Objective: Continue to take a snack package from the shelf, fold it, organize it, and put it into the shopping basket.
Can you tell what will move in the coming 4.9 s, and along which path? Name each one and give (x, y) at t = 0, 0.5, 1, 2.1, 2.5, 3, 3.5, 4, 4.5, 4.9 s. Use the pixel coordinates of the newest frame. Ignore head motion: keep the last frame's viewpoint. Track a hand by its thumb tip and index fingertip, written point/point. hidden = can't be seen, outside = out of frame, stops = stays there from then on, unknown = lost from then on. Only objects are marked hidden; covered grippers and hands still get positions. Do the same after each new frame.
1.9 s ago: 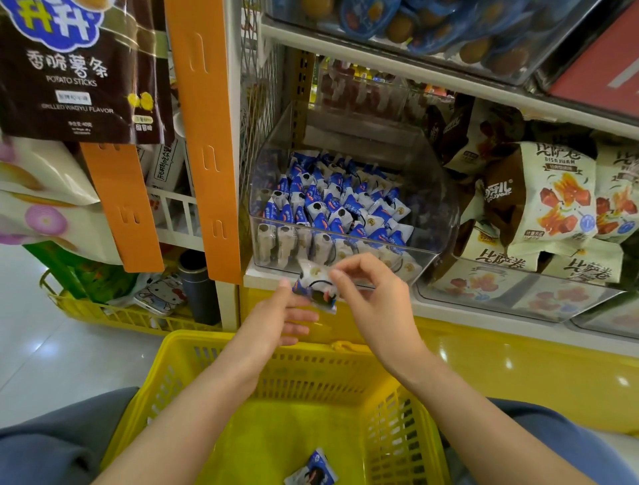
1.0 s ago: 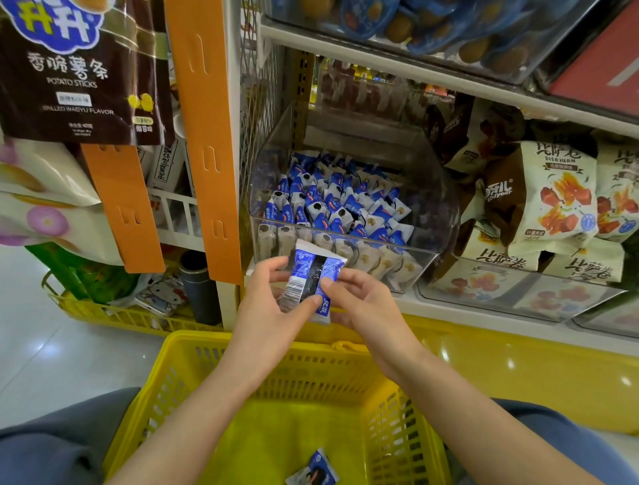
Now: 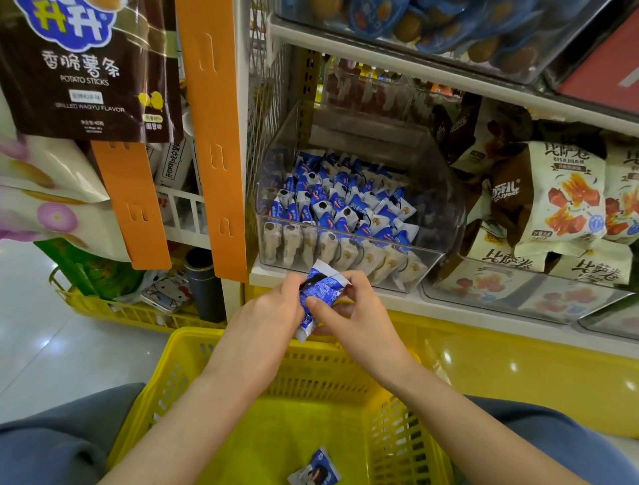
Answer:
blue and white cookie packet: (319, 295) (314, 304) (322, 291) (302, 219) (294, 216) (303, 232) (298, 252) (295, 243) (298, 236) (299, 239)
blue and white cookie packet: hidden hidden hidden (386, 209) (387, 197) (345, 216) (321, 227) (396, 169) (392, 203) (377, 205)
left hand: (301, 288)/(305, 265) (298, 282)/(300, 286) (304, 263)/(325, 274) (301, 218)/(298, 205) (291, 215)/(292, 203) (296, 234)/(300, 224) (302, 250)/(285, 226) (284, 228)/(286, 218) (287, 219)/(287, 211) (289, 218)/(289, 214)
right hand: (303, 301)/(322, 283) (298, 310)/(311, 287) (316, 286)/(330, 263) (381, 202)/(388, 213) (388, 194)/(390, 194) (338, 193)/(343, 190) (307, 225)/(303, 226) (394, 153)/(399, 148) (391, 200)/(391, 185) (370, 202)/(373, 191)

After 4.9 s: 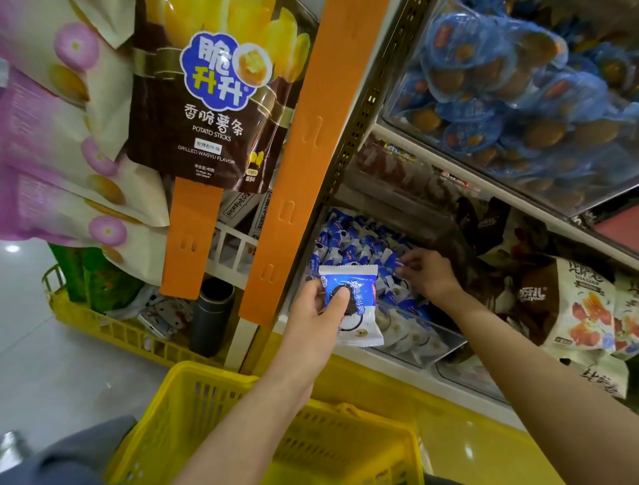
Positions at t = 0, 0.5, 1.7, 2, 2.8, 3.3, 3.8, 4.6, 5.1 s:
blue and white cookie packet: (352, 304) (354, 308) (353, 392) (369, 351) (361, 369) (365, 390) (371, 366) (359, 347) (363, 351)
left hand: (346, 283)/(347, 279) (347, 288)/(349, 283) (350, 340)/(352, 355) (364, 371)/(354, 346) (346, 337)/(349, 336) (356, 343)/(362, 355) (327, 331)/(344, 370) (354, 341)/(348, 312) (356, 359)/(362, 322)
right hand: (397, 271)/(400, 261) (397, 271)/(399, 288) (358, 355)/(357, 356) (396, 335)/(389, 339) (355, 358)/(365, 337) (367, 354)/(366, 351) (378, 350)/(380, 344) (375, 343)/(370, 329) (369, 349)/(374, 351)

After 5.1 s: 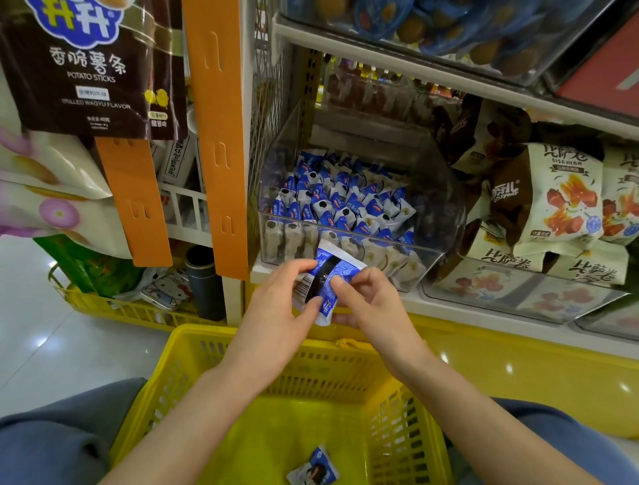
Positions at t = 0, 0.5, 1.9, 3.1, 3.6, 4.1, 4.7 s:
blue and white cookie packet: (327, 282) (323, 292) (325, 289) (393, 203) hidden hidden hidden
left hand: (321, 291)/(321, 254) (313, 294)/(313, 272) (317, 270)/(321, 262) (322, 221)/(320, 229) (318, 219)/(321, 226) (301, 234)/(304, 230) (302, 231)/(310, 218)
right hand: (332, 279)/(340, 281) (309, 300)/(328, 277) (331, 291)/(325, 279) (388, 207)/(395, 204) (377, 187)/(378, 182) (323, 181)/(322, 185) (302, 165)/(307, 166)

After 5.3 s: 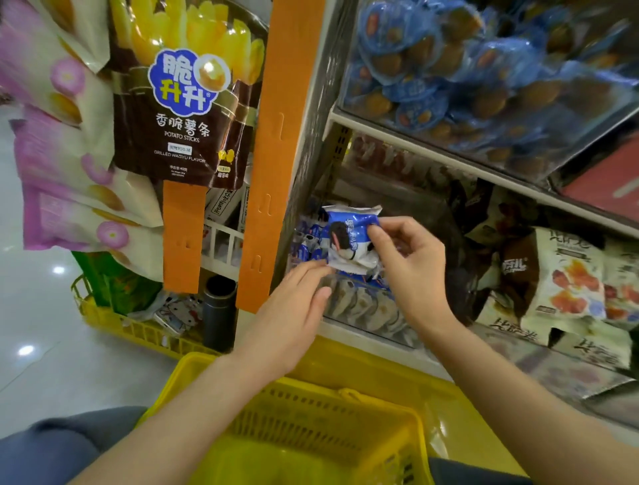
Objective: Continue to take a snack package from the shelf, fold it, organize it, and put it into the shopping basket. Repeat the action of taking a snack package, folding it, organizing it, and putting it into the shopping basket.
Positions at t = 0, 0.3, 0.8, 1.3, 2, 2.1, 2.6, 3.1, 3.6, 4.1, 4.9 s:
blue and white cookie packet: (352, 239) (339, 324) (333, 361) (331, 334) (327, 372) (331, 373) (367, 438) (308, 484) outside stops
left hand: (331, 284)/(339, 260) (320, 297)/(326, 294) (322, 330)/(324, 338) (293, 319)/(301, 323) (316, 324)/(323, 334) (312, 325)/(325, 334) (357, 452)/(355, 434) outside outside (338, 413)/(339, 386) (328, 268)/(338, 246)
right hand: (371, 225)/(366, 224) (353, 305)/(353, 307) (337, 322)/(328, 335) (325, 349)/(330, 335) (336, 352)/(327, 351) (342, 347)/(333, 353) (378, 413)/(375, 426) (424, 463)/(422, 441) (425, 461)/(422, 441) (424, 460)/(423, 441) (371, 237)/(363, 231)

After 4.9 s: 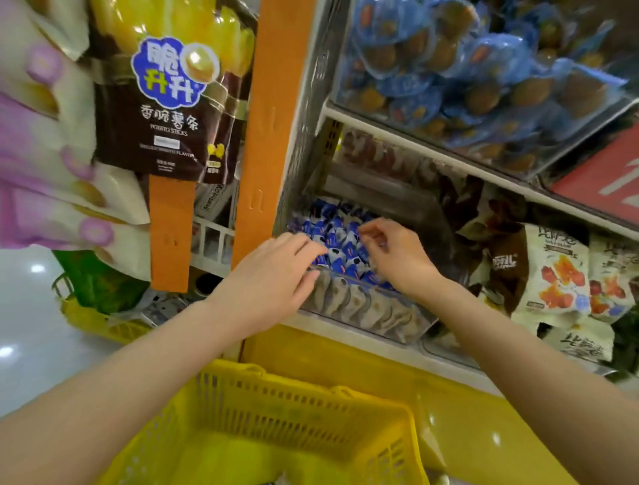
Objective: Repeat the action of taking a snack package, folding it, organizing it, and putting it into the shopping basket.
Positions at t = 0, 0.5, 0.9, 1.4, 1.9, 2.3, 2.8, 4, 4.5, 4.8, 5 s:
blue and white cookie packet: hidden (333, 213) (343, 208) (353, 307) (329, 367) (321, 378) (337, 360) (341, 355) (327, 356) (323, 393) (327, 390)
left hand: (322, 266)/(332, 243) (323, 275)/(333, 255) (323, 278)/(332, 255) (327, 302)/(327, 281) (328, 352)/(338, 349) (315, 342)/(328, 346) (343, 361)/(332, 347) (346, 359)/(335, 346) (305, 330)/(311, 337) (326, 351)/(330, 362) (331, 347)/(332, 355)
right hand: (363, 234)/(356, 227) (328, 221)/(341, 231) (340, 203)/(347, 196) (356, 307)/(364, 295) (337, 334)/(333, 356) (325, 345)/(326, 350) (358, 336)/(356, 338) (363, 334)/(363, 340) (340, 382)/(345, 349) (329, 355)/(323, 357) (330, 351)/(331, 356)

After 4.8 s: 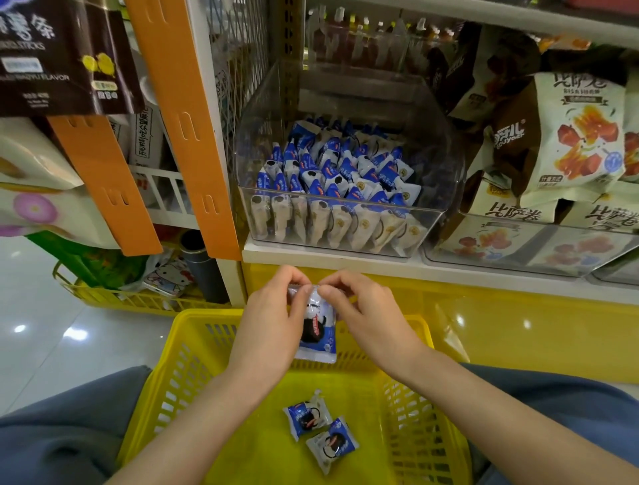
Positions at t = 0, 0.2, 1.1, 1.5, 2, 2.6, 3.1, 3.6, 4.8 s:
blue and white cookie packet: (315, 323) (318, 320) (320, 293) (312, 287) (314, 285) (298, 276) (320, 293) (313, 291) (331, 258)
left hand: (312, 281)/(315, 292) (315, 277)/(317, 284) (337, 297)/(319, 277) (317, 274)/(313, 268) (329, 276)/(316, 261) (302, 256)/(295, 248) (315, 285)/(322, 269) (306, 266)/(312, 261) (344, 268)/(342, 262)
right hand: (315, 285)/(310, 288) (315, 281)/(316, 286) (335, 266)/(316, 276) (318, 286)/(311, 276) (330, 278)/(315, 264) (302, 272)/(305, 270) (302, 296)/(315, 263) (303, 275)/(319, 250) (331, 240)/(339, 239)

